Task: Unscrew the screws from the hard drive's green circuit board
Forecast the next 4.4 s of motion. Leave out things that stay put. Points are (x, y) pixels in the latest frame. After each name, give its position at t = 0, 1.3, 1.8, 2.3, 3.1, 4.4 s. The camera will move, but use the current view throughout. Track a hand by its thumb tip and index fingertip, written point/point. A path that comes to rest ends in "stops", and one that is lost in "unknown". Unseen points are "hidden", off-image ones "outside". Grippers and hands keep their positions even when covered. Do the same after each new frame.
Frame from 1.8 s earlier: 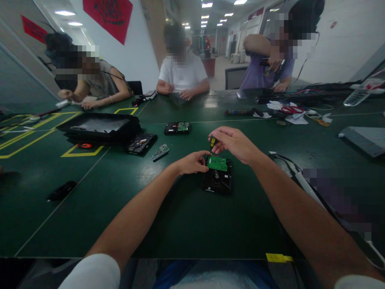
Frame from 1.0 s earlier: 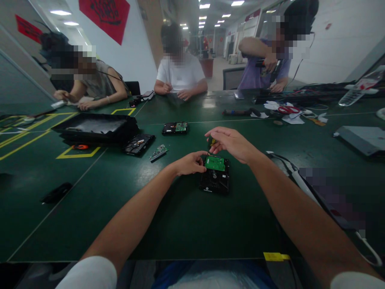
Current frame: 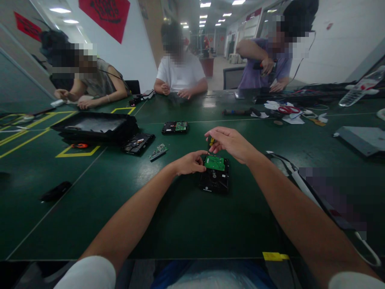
right hand: (209, 133)/(206, 137) (211, 132)/(207, 134) (210, 132)/(210, 134) (211, 129)/(211, 133) (214, 129)/(213, 133) (214, 129)/(214, 132)

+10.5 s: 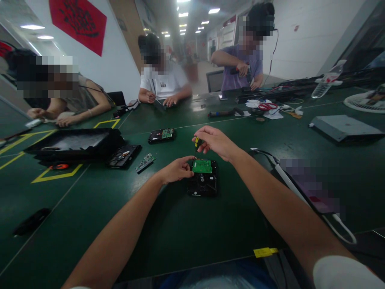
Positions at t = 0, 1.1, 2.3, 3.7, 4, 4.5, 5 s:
right hand: (195, 133)/(197, 137) (198, 132)/(193, 136) (194, 139)/(195, 132) (199, 141)/(193, 130) (198, 140)/(193, 131) stops

